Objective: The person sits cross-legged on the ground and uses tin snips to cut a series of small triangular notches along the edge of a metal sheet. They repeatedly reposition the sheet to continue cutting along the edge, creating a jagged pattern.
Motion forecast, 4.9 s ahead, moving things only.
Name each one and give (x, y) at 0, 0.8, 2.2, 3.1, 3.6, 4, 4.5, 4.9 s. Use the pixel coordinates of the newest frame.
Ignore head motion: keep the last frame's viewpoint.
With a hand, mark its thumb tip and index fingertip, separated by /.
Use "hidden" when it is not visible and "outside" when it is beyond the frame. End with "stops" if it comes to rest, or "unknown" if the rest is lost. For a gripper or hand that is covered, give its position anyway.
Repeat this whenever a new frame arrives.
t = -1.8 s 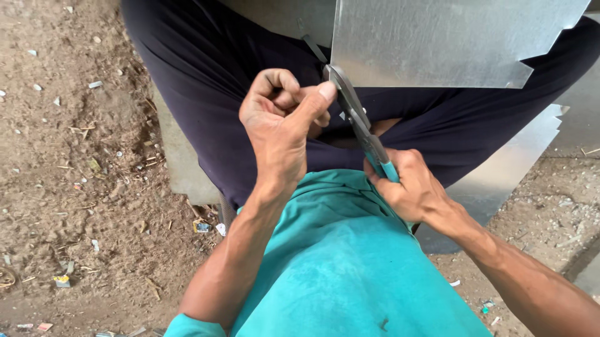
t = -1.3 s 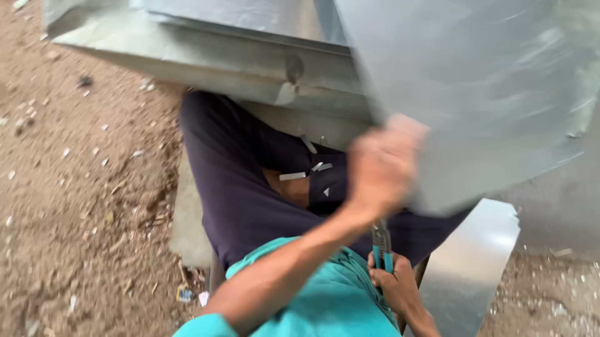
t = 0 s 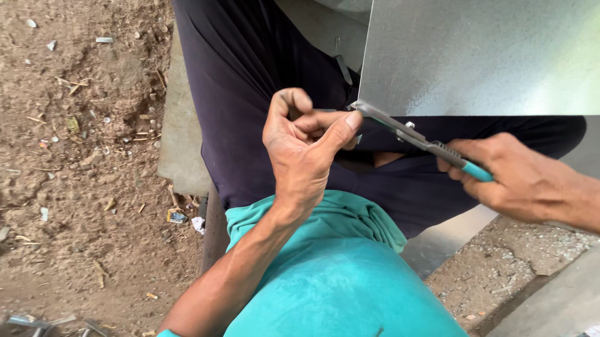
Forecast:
tin snips with teal handles: (427, 145) (417, 195) (401, 193) (392, 211) (384, 143) (390, 142) (393, 166) (421, 163)
galvanized metal sheet: (483, 56) (472, 80) (395, 39) (405, 69) (397, 52) (397, 48) (395, 44) outside
left hand: (349, 120)/(314, 109) (468, 104)/(464, 93) (465, 122)/(457, 116) (409, 61)/(386, 68) (363, 106)/(343, 47) (363, 107)/(346, 51) (355, 93)/(344, 77) (467, 102)/(458, 89)
right hand: (469, 188)/(456, 175) (415, 235)/(406, 234) (396, 234)/(389, 209) (404, 249)/(395, 242) (402, 203)/(371, 155) (409, 193)/(382, 163) (407, 203)/(403, 199) (406, 210)/(400, 179)

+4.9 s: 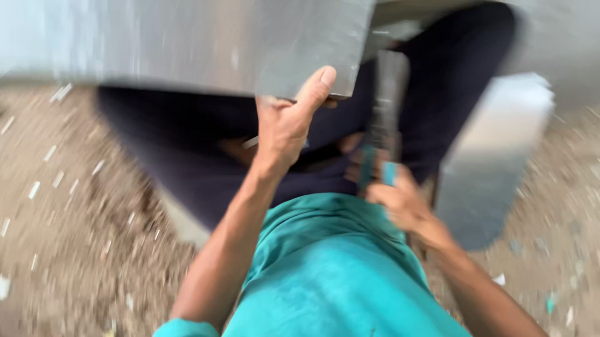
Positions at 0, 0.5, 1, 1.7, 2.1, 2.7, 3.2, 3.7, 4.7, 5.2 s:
tin snips with teal handles: (384, 126) (366, 129) (386, 142) (364, 182) (364, 182) (364, 182) (364, 182) (364, 182) (364, 143) (331, 126)
galvanized metal sheet: (187, 42) (205, 48) (193, 30) outside (229, 7) (597, 190) (501, 181) (472, 157) stops
galvanized metal sheet: hidden hidden hidden hidden hidden outside outside outside (222, 52) (211, 66)
left hand: (328, 78)/(323, 66) (366, 76)/(360, 65) (348, 76)/(331, 70) (353, 138)/(334, 114) (261, 66)/(246, 53) outside outside outside (190, 146)/(192, 136) (180, 166)/(161, 170)
right hand: (372, 193)/(356, 163) (367, 187)/(352, 160) (415, 179)/(415, 171) (386, 148)/(382, 124) (401, 134)/(396, 115) unknown

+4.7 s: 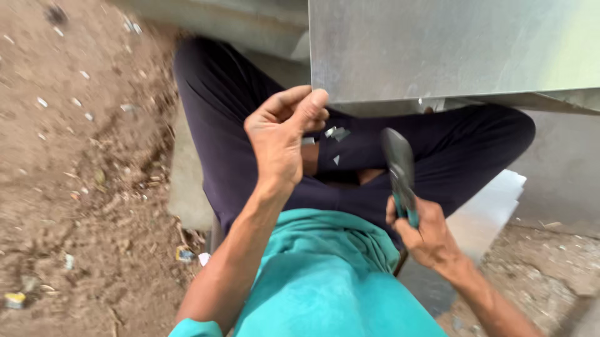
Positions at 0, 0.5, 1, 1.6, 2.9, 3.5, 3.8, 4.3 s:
tin snips with teal handles: (401, 180) (391, 152) (408, 176) (417, 200) (407, 201) (397, 181) (402, 182) (396, 222)
galvanized metal sheet: (455, 49) (422, 54) (436, 48) (444, 65) (399, 37) (393, 57) (380, 62) (387, 76)
left hand: (317, 106)/(315, 100) (313, 116)/(286, 112) (358, 1)/(328, 54) (430, 91)/(428, 102) (430, 103)/(422, 108) (444, 119)/(437, 111) (439, 122)/(436, 115) (352, 64)/(341, 67)
right hand: (400, 223)/(391, 215) (425, 198)/(402, 174) (435, 215)/(437, 215) (414, 243)/(406, 229) (402, 241)/(390, 217) (406, 220)/(395, 201) (407, 218)/(396, 211) (400, 257)/(392, 247)

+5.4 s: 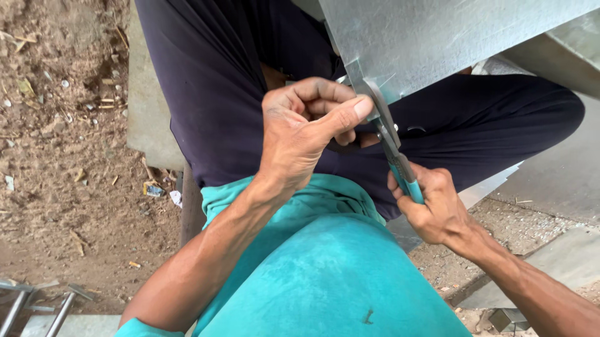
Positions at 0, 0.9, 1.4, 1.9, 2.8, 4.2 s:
tin snips with teal handles: (392, 145) (402, 164) (423, 166) (466, 154) (436, 158) (449, 168)
galvanized metal sheet: (431, 36) (453, 46) outside (410, 3) outside (400, 37)
left hand: (359, 105)/(354, 103) (358, 88)/(361, 69) (480, 91)/(463, 67) (477, 117)/(466, 104) (492, 115)/(482, 102) (398, 126)/(392, 96)
right hand: (401, 194)/(394, 187) (415, 205)/(410, 199) (387, 214)/(380, 183) (434, 204)/(427, 170) (413, 217)/(402, 175) (458, 220)/(439, 182)

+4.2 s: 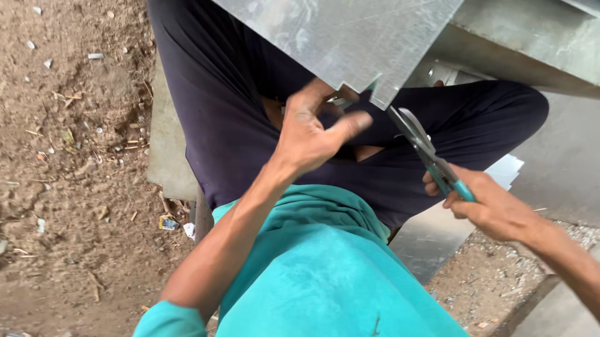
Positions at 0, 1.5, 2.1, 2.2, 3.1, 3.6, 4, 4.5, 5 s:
tin snips with teal handles: (431, 157) (413, 175) (355, 142) (356, 141) (411, 159) (407, 141) (409, 142) (419, 150) (406, 140)
galvanized metal sheet: (352, 39) (337, 2) (372, 26) (372, 27) (323, 46) (311, 48) (330, 44) (296, 19) (357, 39)
left hand: (366, 114)/(356, 90) (192, 67)/(233, 61) (304, 88)/(290, 48) (306, 86)/(295, 48) (395, 98)/(398, 95) (391, 104)/(393, 93) (403, 91)/(400, 85) (402, 65)/(395, 64) (421, 92)/(412, 87)
right hand: (448, 205)/(426, 174) (419, 219)/(407, 216) (370, 201)/(355, 177) (372, 201)/(357, 178) (383, 220)/(372, 180) (377, 202)/(370, 167) (378, 181)/(378, 177) (381, 201)/(377, 194) (369, 192)/(361, 168)

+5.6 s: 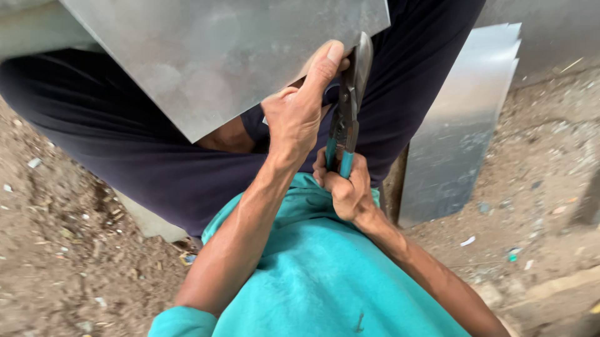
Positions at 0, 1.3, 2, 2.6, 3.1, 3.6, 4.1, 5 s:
tin snips with teal handles: (348, 112) (337, 122) (277, 154) (342, 179) (354, 172) (354, 172) (354, 172) (315, 137)
galvanized metal sheet: (225, 51) (223, 29) (279, 40) (288, 28) (495, 82) (474, 135) (482, 132) (482, 132)
galvanized metal sheet with white stains: hidden hidden hidden hidden outside outside outside (181, 2)
left hand: (338, 56)/(338, 46) (246, 131)/(240, 95) (188, 145)/(184, 127) (188, 116)/(180, 64) (476, 109)/(472, 82) (520, 152)/(524, 142) unknown
right hand: (332, 176)/(322, 169) (383, 161)/(383, 155) (321, 212)/(299, 187) (380, 207)/(381, 195) (474, 201)/(479, 197) (455, 210)/(466, 213) (390, 200)/(395, 149) (366, 196)/(322, 159)

